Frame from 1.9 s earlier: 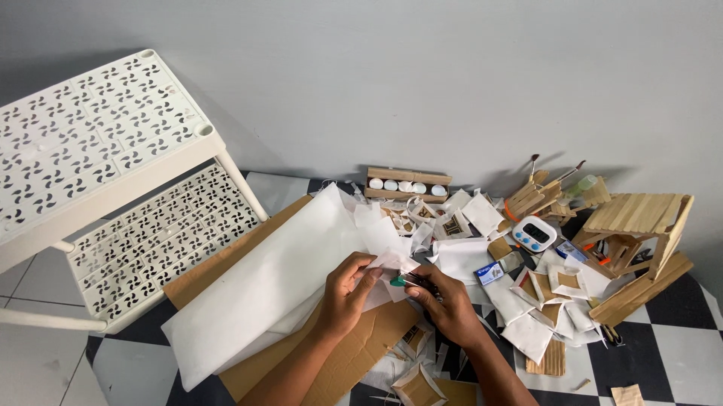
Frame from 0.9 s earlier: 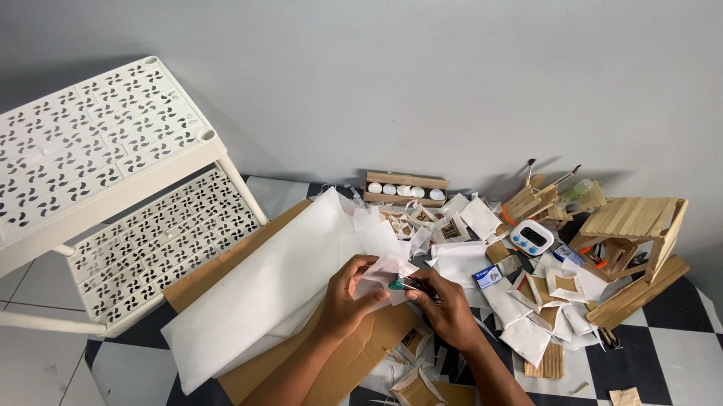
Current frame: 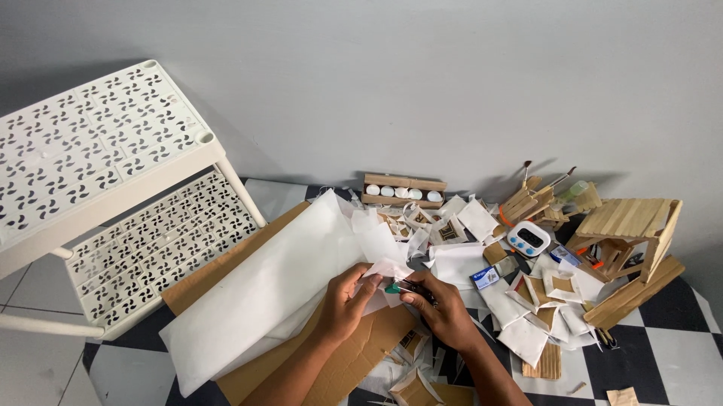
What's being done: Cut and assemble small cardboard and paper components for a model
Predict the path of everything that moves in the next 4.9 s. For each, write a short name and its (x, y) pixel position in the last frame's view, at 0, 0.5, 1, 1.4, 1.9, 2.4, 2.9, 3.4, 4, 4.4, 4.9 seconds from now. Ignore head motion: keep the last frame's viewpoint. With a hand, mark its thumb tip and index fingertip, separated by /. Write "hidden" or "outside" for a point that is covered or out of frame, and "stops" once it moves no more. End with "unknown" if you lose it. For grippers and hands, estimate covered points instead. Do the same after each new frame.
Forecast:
green and metal stapler: (404, 289) (404, 287) (403, 288) (402, 288) (400, 289) (414, 269) (428, 286) (431, 278) (426, 279) (429, 261) (426, 268)
small cardboard square with white paper backing: (383, 279) (384, 278) (380, 281) (380, 280) (381, 280) (374, 266) (397, 285) (399, 284) (392, 286) (380, 275) (362, 261)
left hand: (378, 277)/(380, 287) (378, 277)/(379, 290) (396, 299)/(391, 285) (397, 298)/(387, 288) (394, 296)/(382, 291) (370, 268)/(372, 275) (389, 286)/(393, 295) (388, 286)/(389, 290) (383, 280)/(383, 287) (381, 281)/(380, 278) (370, 266)/(364, 262)
right hand: (405, 297)/(405, 285) (405, 296)/(405, 284) (405, 298)/(406, 285) (405, 298)/(408, 284) (404, 297)/(407, 286) (416, 286)/(411, 269) (407, 289)/(415, 298) (410, 285)/(420, 298) (409, 286)/(416, 294) (423, 275)/(427, 260) (429, 286)/(431, 276)

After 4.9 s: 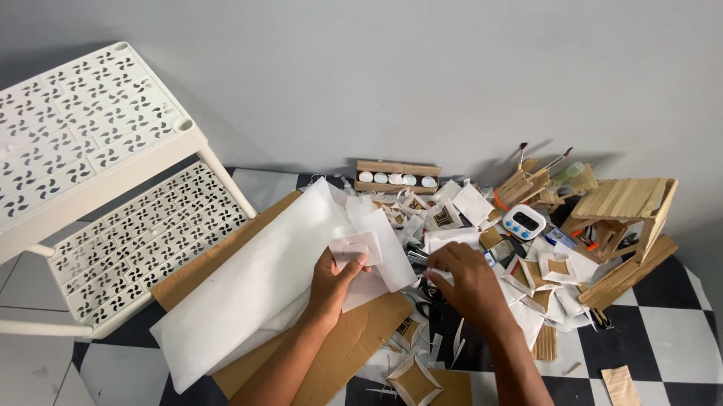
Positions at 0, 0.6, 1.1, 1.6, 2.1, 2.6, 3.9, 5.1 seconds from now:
small cardboard square with white paper backing: (356, 250) (341, 245) (339, 247) (368, 281) (382, 281) (360, 256) (350, 251) (349, 253)
black-handled scissors: hidden (436, 310) (399, 266) (413, 259) (423, 263) (407, 266) (395, 289) (391, 283)
left hand: (364, 256)/(358, 252) (348, 248)/(345, 235) (357, 253)/(359, 253) (363, 278)/(374, 276) (363, 277)/(369, 241) (367, 266)/(367, 253) (359, 257)/(357, 246) (357, 256)/(357, 243)
right hand: (424, 273)/(426, 264) (453, 322)/(433, 310) (398, 296)/(401, 261) (399, 291)/(401, 264) (403, 287)/(412, 266) (398, 298)/(396, 269) (389, 313)/(379, 283) (387, 307)/(378, 284)

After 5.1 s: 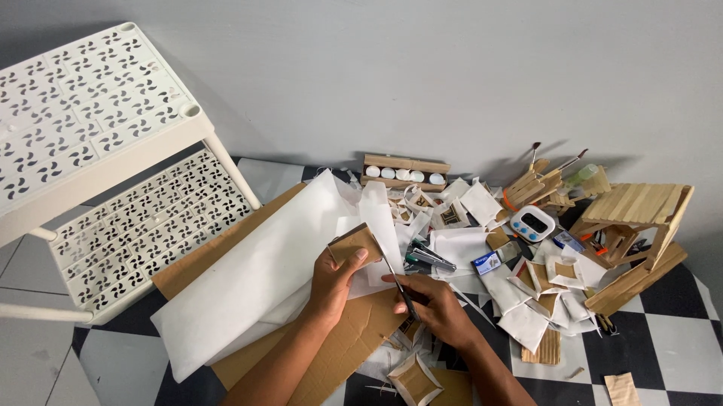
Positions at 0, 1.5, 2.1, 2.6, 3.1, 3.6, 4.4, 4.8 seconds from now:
small cardboard square with white paper backing: (355, 248) (362, 251) (367, 253) (377, 260) (396, 266) (392, 270) (357, 252) (359, 254)
black-handled scissors: (396, 280) (397, 280) (399, 279) (416, 265) (423, 266) (429, 263) (403, 283) (404, 286)
left hand: (363, 252)/(363, 239) (370, 255)/(369, 257) (374, 258)/(376, 254) (387, 271)/(381, 262) (392, 276)/(387, 277) (401, 281)/(395, 276) (363, 254)/(352, 251) (365, 256)/(355, 256)
right hand: (392, 304)/(384, 281) (393, 301)/(384, 280) (394, 300)/(385, 279) (404, 286)/(405, 265) (406, 285)/(410, 283) (410, 283)/(412, 281) (395, 320)/(395, 286) (394, 323)/(394, 288)

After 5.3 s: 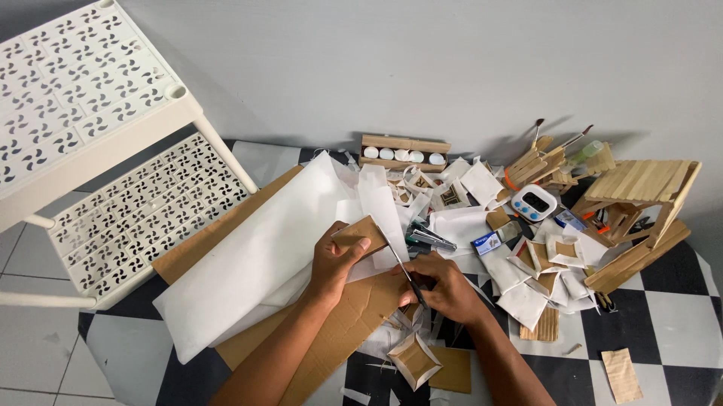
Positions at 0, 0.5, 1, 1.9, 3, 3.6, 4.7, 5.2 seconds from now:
small cardboard square with white paper backing: (359, 237) (359, 236) (360, 237) (365, 241) (370, 245) (385, 258) (386, 253) (388, 254)
black-handled scissors: (403, 267) (403, 268) (403, 268) (403, 268) (407, 256) (430, 246) (423, 245) (424, 248)
left hand: (367, 240)/(357, 241) (366, 239)/(356, 239) (366, 239)/(354, 241) (374, 245)/(365, 245) (381, 250)/(373, 246) (393, 270)/(388, 268) (397, 263)/(401, 262) (403, 265)/(402, 266)
right hand: (394, 304)/(392, 271) (395, 303)/(393, 271) (391, 301)/(391, 272) (389, 296)/(392, 271) (395, 290)/(397, 264) (411, 263)/(412, 258) (408, 264)/(413, 269) (407, 266)/(408, 263)

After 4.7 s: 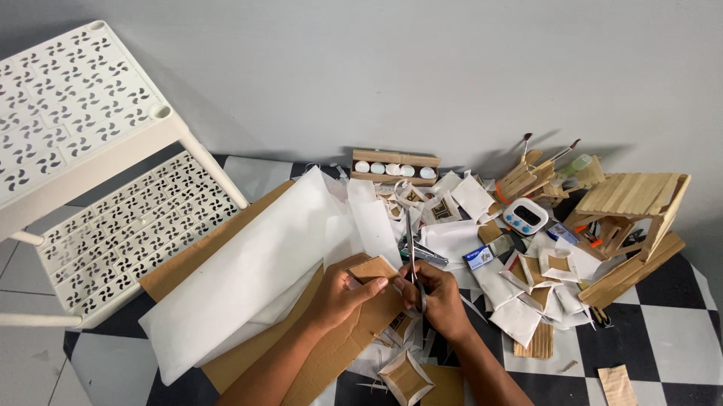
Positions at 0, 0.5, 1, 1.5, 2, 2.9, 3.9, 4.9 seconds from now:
small cardboard square with white paper backing: (373, 271) (374, 271) (376, 270) (372, 267) (344, 249) (349, 253) (351, 252) (355, 257)
black-handled scissors: (411, 262) (413, 264) (416, 264) (415, 263) (398, 280) (396, 290) stops
left hand: (384, 280)/(388, 280) (389, 282)/(388, 283) (391, 282)/(390, 281) (381, 280)/(382, 276) (363, 257)/(358, 244) (369, 264)/(365, 250) (370, 262)/(366, 250) (369, 266)/(370, 255)
right hand: (396, 280)/(401, 285) (395, 283)/(397, 280) (398, 284)/(398, 280) (399, 284)/(399, 277) (387, 316)/(393, 283) (386, 330)/(389, 290) (387, 321)/(388, 291) (380, 319)/(380, 290)

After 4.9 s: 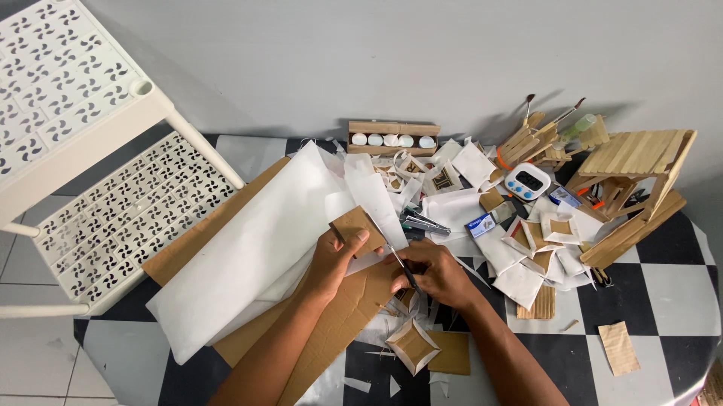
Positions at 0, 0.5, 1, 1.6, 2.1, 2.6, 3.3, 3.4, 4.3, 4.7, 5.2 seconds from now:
small cardboard square with white paper backing: (357, 231) (360, 234) (364, 237) (346, 227) (348, 224) (362, 230) (379, 239) (393, 243) (423, 233) stops
small translucent white paper sheet: (372, 197) (372, 197) (372, 197) (372, 197) (372, 197) (372, 197) (372, 197) (363, 192) (366, 196) (385, 196) (332, 183)
left hand: (372, 239)/(372, 229) (371, 238)/(376, 230) (369, 247)/(369, 243) (358, 227)/(355, 221) (355, 219)/(352, 214) (369, 233)/(358, 229) (366, 245)/(378, 213) (364, 235)/(367, 207) (362, 236)/(360, 205) (374, 247)/(379, 218) (355, 226)/(343, 194)
right hand: (386, 291)/(384, 263) (383, 290)/(382, 263) (383, 279)/(385, 259) (399, 274)/(399, 254) (407, 272)/(395, 263) (419, 233)/(418, 212) (396, 261)/(399, 229) (404, 250)/(407, 228) (395, 252)/(415, 218) (396, 247)/(405, 223) (430, 228)/(433, 222)

